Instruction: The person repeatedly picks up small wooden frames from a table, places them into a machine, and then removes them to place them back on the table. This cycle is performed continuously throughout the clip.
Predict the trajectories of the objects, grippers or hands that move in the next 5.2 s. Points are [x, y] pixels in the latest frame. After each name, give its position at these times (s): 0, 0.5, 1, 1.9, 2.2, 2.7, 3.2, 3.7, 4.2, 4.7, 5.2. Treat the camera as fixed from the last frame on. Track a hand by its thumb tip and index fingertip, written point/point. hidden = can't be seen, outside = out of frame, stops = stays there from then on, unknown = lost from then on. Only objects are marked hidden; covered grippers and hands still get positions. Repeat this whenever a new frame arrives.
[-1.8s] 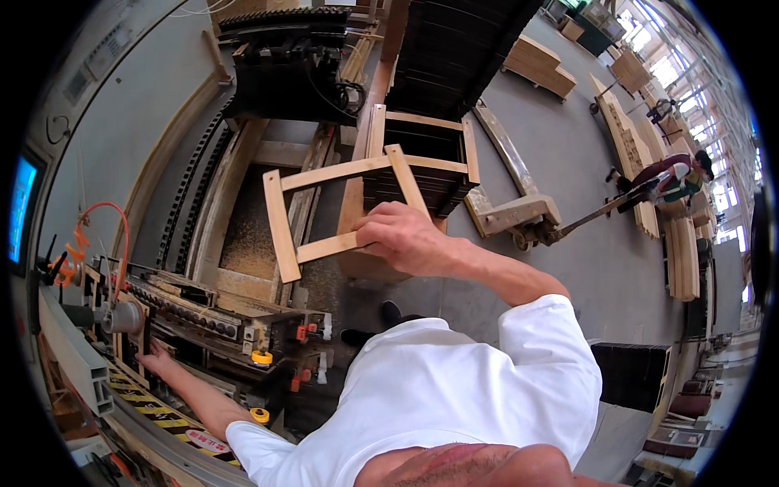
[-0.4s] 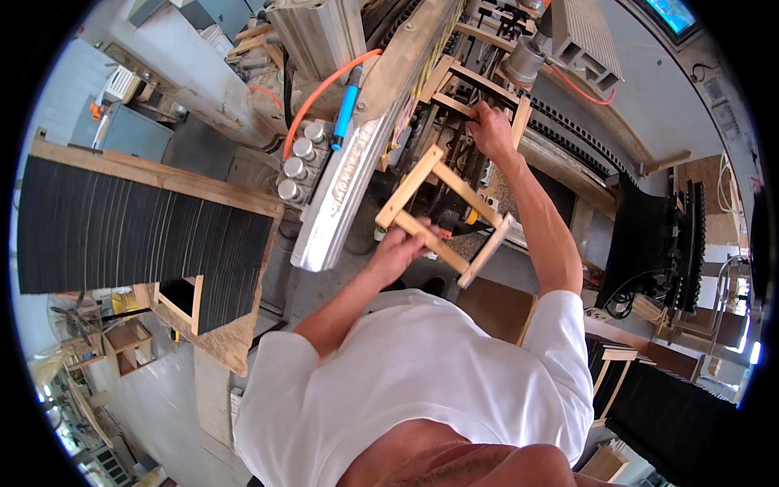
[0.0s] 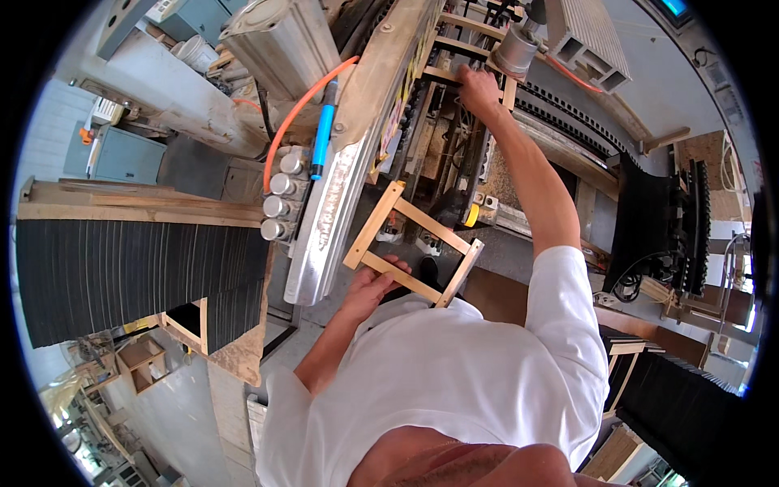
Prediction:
small wooden frame: [413, 243] [389, 265] [379, 266] [378, 272] [376, 284] [374, 289] [334, 326] [231, 365] [189, 303] [175, 329] [180, 322]
small wooden frame: [472, 63] [466, 38] [461, 36] [462, 36] [461, 35] [456, 31] [458, 45] [460, 67] hidden hidden hidden
left hand: [390, 274]/[395, 260] [375, 294]/[375, 281] [368, 292]/[368, 282] [373, 289]/[372, 282] [376, 290]/[375, 285] [376, 290]/[373, 288] [333, 335]/[326, 327] [225, 393]/[227, 382] [178, 320]/[180, 315] [218, 314]/[204, 311] [216, 308]/[207, 302]
right hand: [464, 86]/[463, 76] [448, 58]/[442, 56] [444, 56]/[440, 47] [455, 53]/[453, 50] [452, 52]/[448, 50] [456, 47]/[454, 41] [450, 45]/[443, 34] [481, 55]/[484, 51] [396, 266]/[396, 259] [379, 286]/[379, 280] [396, 293]/[394, 287]

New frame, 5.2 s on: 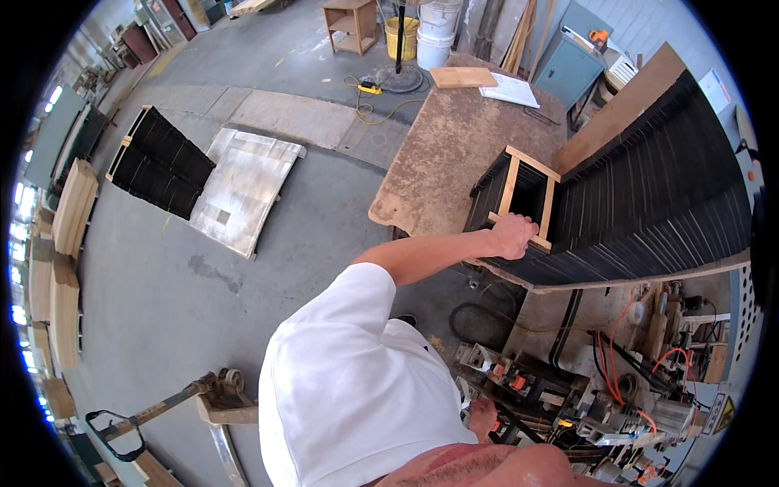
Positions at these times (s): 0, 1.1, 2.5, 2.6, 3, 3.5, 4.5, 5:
small wooden frame: [526, 198] [537, 218] stops
small wooden frame: hidden hidden [599, 452] [594, 454] [586, 454] [539, 450] [497, 375] [501, 382]
small wooden frame: hidden outside outside outside [588, 461] [598, 451] [623, 441] [624, 441]
left hand: [521, 246]/[528, 235] [484, 418]/[494, 415] [595, 442]/[590, 439] [582, 442]/[581, 442] [571, 444]/[572, 443] [522, 427]/[525, 425] [481, 363]/[481, 359] [489, 372]/[488, 368]
right hand: [475, 403]/[479, 400] outside outside outside [563, 462]/[570, 463] [582, 447]/[589, 445] [611, 440]/[614, 436] [613, 437]/[614, 434]

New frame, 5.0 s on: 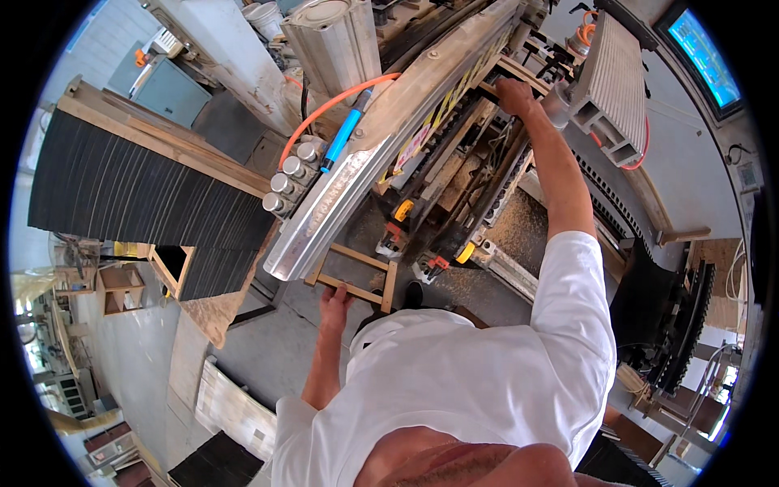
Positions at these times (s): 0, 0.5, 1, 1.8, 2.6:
small wooden frame: [353, 275] [346, 286] [294, 301] [180, 241] [171, 254]
left hand: [342, 285]/[344, 281] [339, 295]/[341, 291] [284, 320]/[284, 311] [164, 255]/[170, 255] [199, 257]/[185, 247]
right hand: [505, 97]/[502, 95] [499, 91]/[498, 88] [507, 90]/[505, 85] [438, 225]/[439, 218] [423, 316]/[426, 308]

